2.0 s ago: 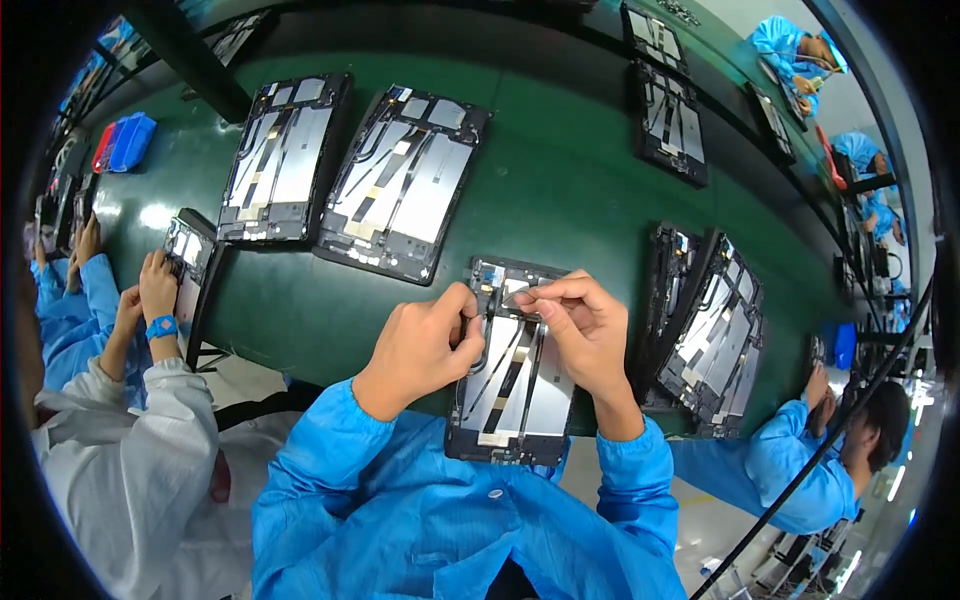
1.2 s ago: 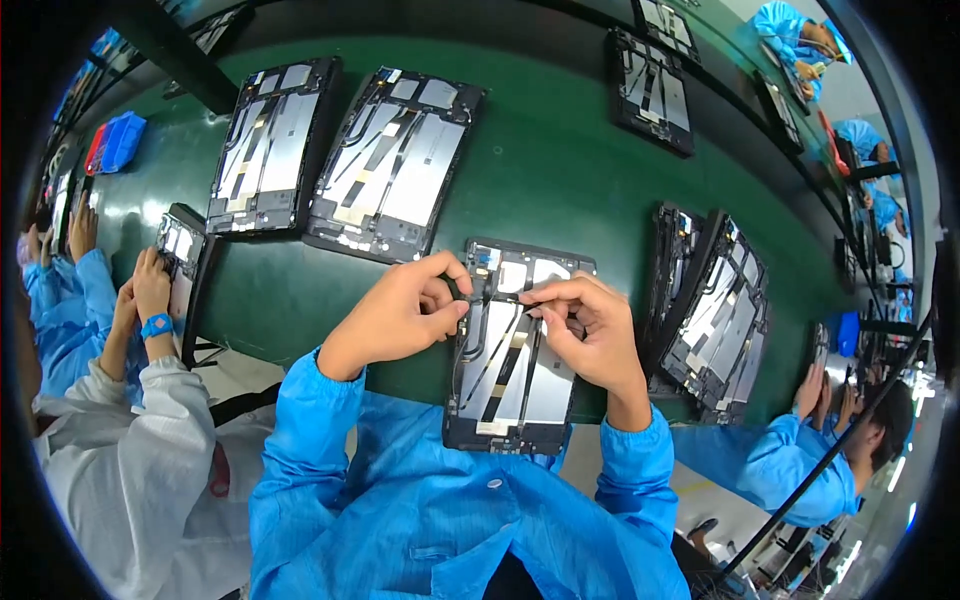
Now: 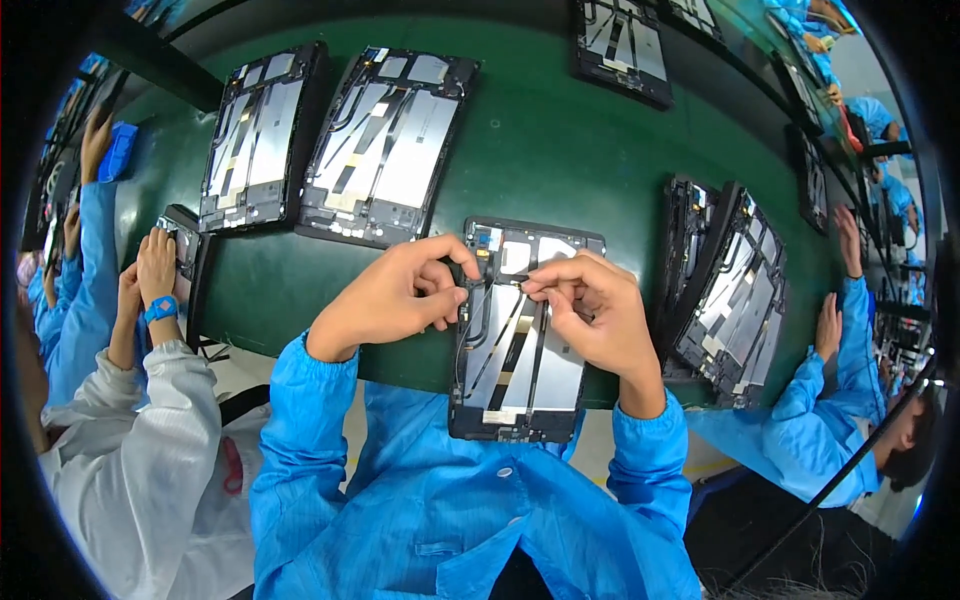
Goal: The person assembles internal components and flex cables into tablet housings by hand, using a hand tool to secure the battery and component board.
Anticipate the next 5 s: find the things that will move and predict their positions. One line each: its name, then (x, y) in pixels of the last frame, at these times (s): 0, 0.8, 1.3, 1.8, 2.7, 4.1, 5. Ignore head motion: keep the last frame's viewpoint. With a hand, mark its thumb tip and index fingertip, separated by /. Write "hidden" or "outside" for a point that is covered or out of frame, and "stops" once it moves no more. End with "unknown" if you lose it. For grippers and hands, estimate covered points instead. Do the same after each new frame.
left hand: (467, 297)/(472, 282) (464, 297)/(471, 284) (469, 290)/(470, 282) (466, 303)/(471, 295) (458, 307)/(472, 296) (469, 303)/(474, 295) (521, 332)/(519, 316)
right hand: (552, 299)/(533, 276) (553, 304)/(532, 281) (548, 306)/(527, 286) (549, 312)/(525, 291) (547, 316)/(526, 292) (558, 281)/(555, 247) (569, 308)/(580, 281)

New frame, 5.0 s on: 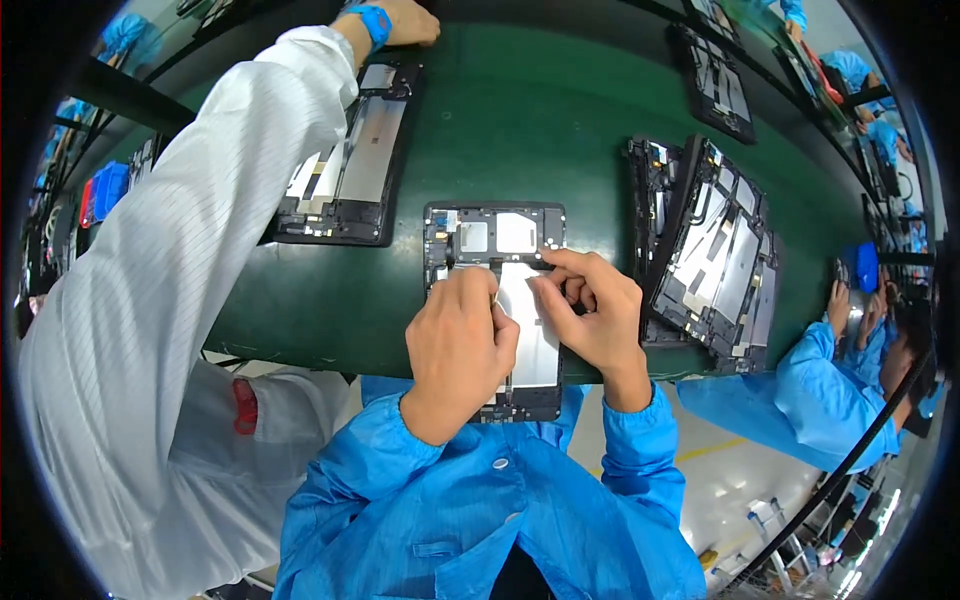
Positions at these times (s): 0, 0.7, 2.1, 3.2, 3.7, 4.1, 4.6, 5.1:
left hand: (495, 312)/(489, 295) (498, 307)/(477, 259) (491, 304)/(487, 295) (506, 320)/(507, 310) (426, 285)/(420, 266) (435, 276)/(429, 272) (427, 280)/(425, 272) (428, 273)/(427, 264)
right hand: (540, 283)/(545, 253) (556, 264)/(568, 239) (553, 276)/(563, 254) (559, 282)/(573, 265) (559, 284)/(571, 269) (545, 304)/(558, 282) (539, 318)/(549, 298) (541, 322)/(548, 298)

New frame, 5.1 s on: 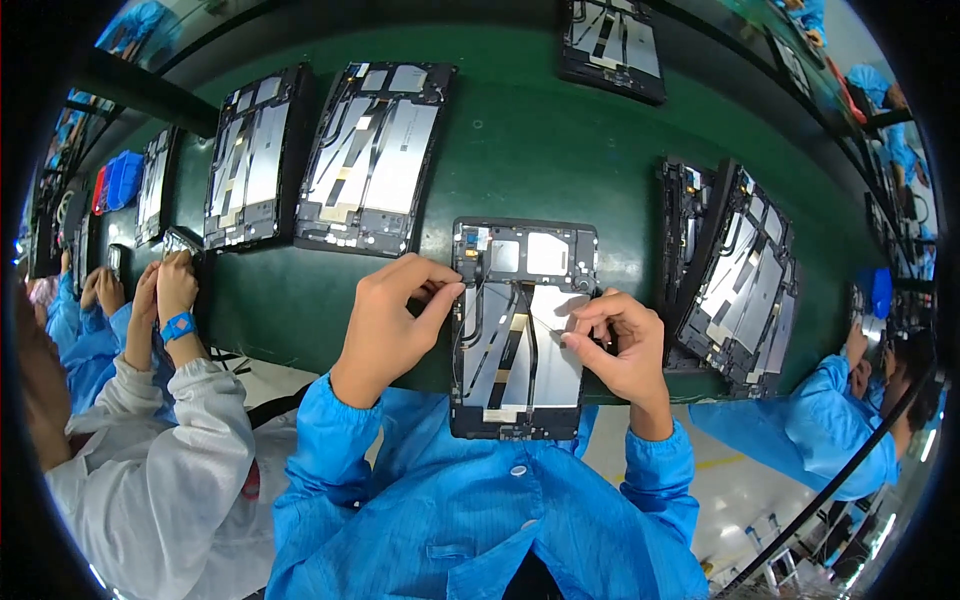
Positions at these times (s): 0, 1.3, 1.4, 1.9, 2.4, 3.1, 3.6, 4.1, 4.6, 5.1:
open tablet housing with flex cables: (612, 42) (612, 42) (612, 42) (612, 42) (612, 42) (612, 42) (612, 42) (612, 42) (435, 16) (427, 9)
left hand: (453, 287)/(452, 278) (434, 311)/(454, 294) (433, 308)/(454, 293) (431, 306)/(454, 292) (431, 307)/(456, 291) (461, 303)/(463, 288) (456, 304)/(467, 284) (470, 153)/(468, 142) (423, 41)/(384, 41) (394, 12)/(389, 19)

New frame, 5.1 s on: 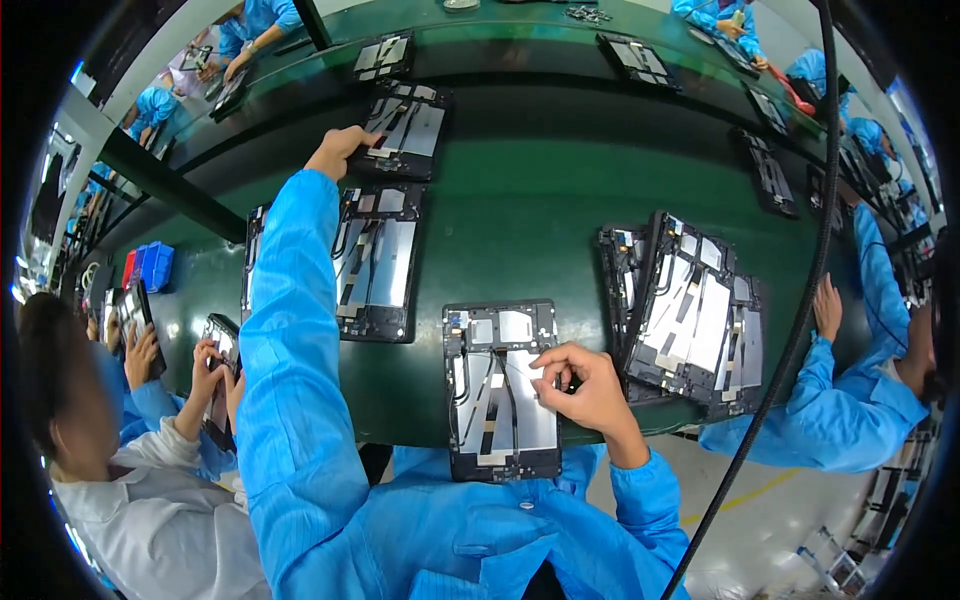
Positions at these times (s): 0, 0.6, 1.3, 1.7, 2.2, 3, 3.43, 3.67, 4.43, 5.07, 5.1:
open tablet housing with flex cables: (402, 130) (370, 232) (372, 254) stops
left hand: (377, 133)/(374, 139) (326, 240)/(322, 230) (325, 280)/(303, 259) (490, 365)/(503, 351) (520, 378)/(535, 356) (520, 378)/(530, 357) (517, 373)/(531, 355) (520, 375)/(534, 354) (515, 367)/(529, 353) stops
right hand: (535, 385)/(536, 365) (535, 380)/(534, 360) (548, 357)/(554, 343) (549, 347)/(557, 327) (549, 351)/(561, 324) unknown

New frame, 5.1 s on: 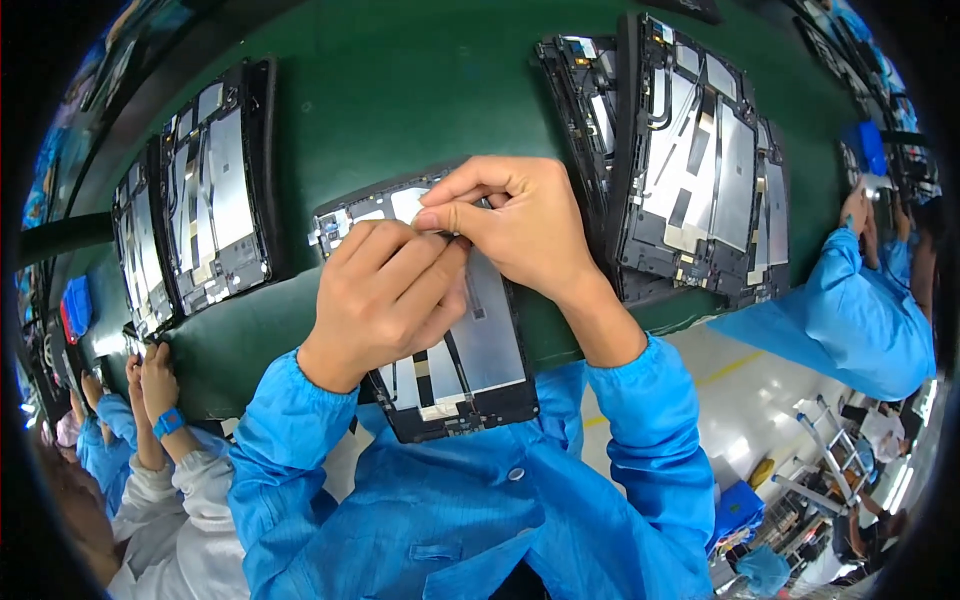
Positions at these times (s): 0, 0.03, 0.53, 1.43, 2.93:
left hand: (438, 267)/(459, 242) (437, 267)/(459, 242) (436, 272)/(459, 246) (435, 260)/(453, 246) (361, 347)/(358, 344)
right hand: (426, 211)/(428, 201) (426, 211)/(428, 201) (422, 211)/(424, 201) (419, 203)/(421, 194) (396, 306)/(382, 300)

